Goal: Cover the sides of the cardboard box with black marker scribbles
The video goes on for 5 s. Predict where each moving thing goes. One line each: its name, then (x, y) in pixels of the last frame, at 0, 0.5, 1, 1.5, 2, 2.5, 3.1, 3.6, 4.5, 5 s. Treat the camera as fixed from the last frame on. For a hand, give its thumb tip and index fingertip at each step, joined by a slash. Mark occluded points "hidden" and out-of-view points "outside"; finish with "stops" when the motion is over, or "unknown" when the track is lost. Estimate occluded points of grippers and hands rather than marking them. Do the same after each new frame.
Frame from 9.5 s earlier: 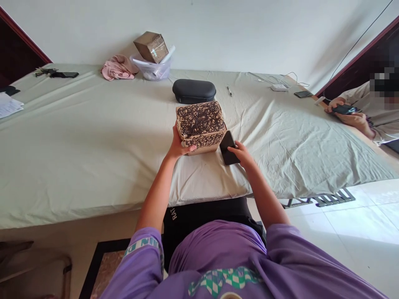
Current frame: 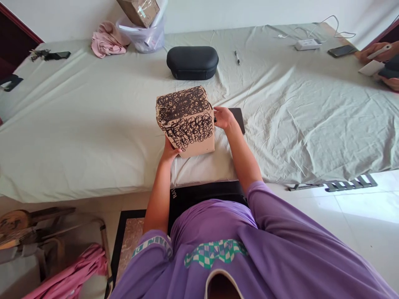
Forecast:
cardboard box with black scribbles: (187, 121) (183, 123) (186, 125) (186, 124) (184, 122) (180, 115) (183, 109) (188, 100) stops
black marker: hidden (249, 94) (204, 116) (211, 109) (208, 107) (215, 103) (232, 76) (193, 114) (203, 105) (200, 107)
black marker cap: (208, 110) (208, 110) (208, 110) (208, 110) (208, 110) (208, 110) (209, 60) (165, 115) (163, 121) (165, 124)
left hand: (180, 151)/(176, 127) (169, 149)/(171, 125) (180, 148)/(174, 122) (179, 146)/(174, 121) (180, 146)/(170, 122) (179, 142)/(162, 120) unknown

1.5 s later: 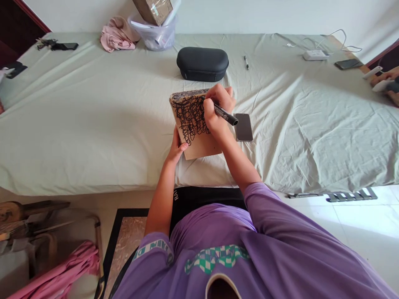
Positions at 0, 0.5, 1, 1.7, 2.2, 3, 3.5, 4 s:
cardboard box with black scribbles: (194, 125) (191, 122) (188, 115) (194, 110) (204, 101) (204, 101) (204, 101) (200, 110)
black marker: (222, 112) (220, 109) (223, 106) (247, 80) (209, 116) (220, 107) (216, 110) (234, 97)
black marker cap: (218, 110) (218, 110) (218, 110) (230, 62) (183, 114) (181, 120) (181, 124) (233, 91)
left hand: (185, 146)/(181, 121) (186, 146)/(177, 121) (185, 142)/(168, 119) unknown
right hand: (201, 97)/(202, 105) (191, 99)/(196, 103) (217, 106)/(220, 103) (228, 73)/(233, 72) (192, 116)/(194, 112) (195, 108)/(195, 112) (187, 109)/(191, 116) (231, 99)/(229, 93)

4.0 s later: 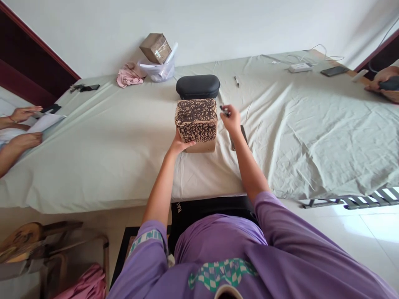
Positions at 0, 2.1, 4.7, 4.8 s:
cardboard box with black scribbles: (197, 125) (200, 119) (219, 130) (218, 141)
black smartphone: (241, 137) (183, 145) hidden hidden
left hand: (194, 144)/(182, 120) (182, 148)/(176, 140) (192, 157)/(173, 120) unknown
right hand: (223, 114)/(221, 109) (195, 133)/(171, 129) (233, 158)/(239, 122) (239, 164)/(243, 126)

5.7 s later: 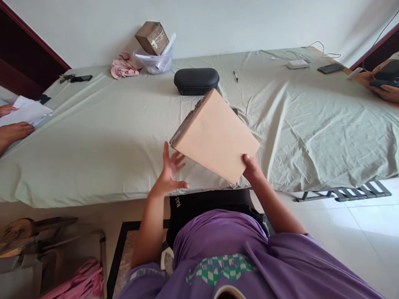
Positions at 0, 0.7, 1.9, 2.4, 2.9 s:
cardboard box with black scribbles: hidden (206, 139) (205, 147) (201, 139) (200, 140)
left hand: (191, 186)/(169, 141) (196, 168)/(168, 144) unknown

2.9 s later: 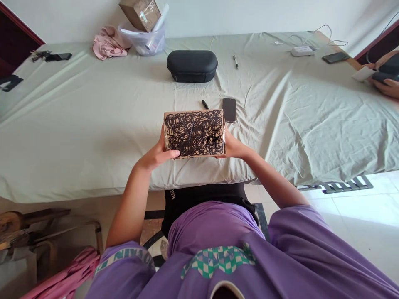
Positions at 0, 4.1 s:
cardboard box with black scribbles: (195, 134) (191, 125)
black marker: (206, 106) (228, 110)
left hand: (180, 153)/(178, 120) (176, 146)/(178, 124)
right hand: (211, 160)/(207, 120) (226, 97)/(217, 84)

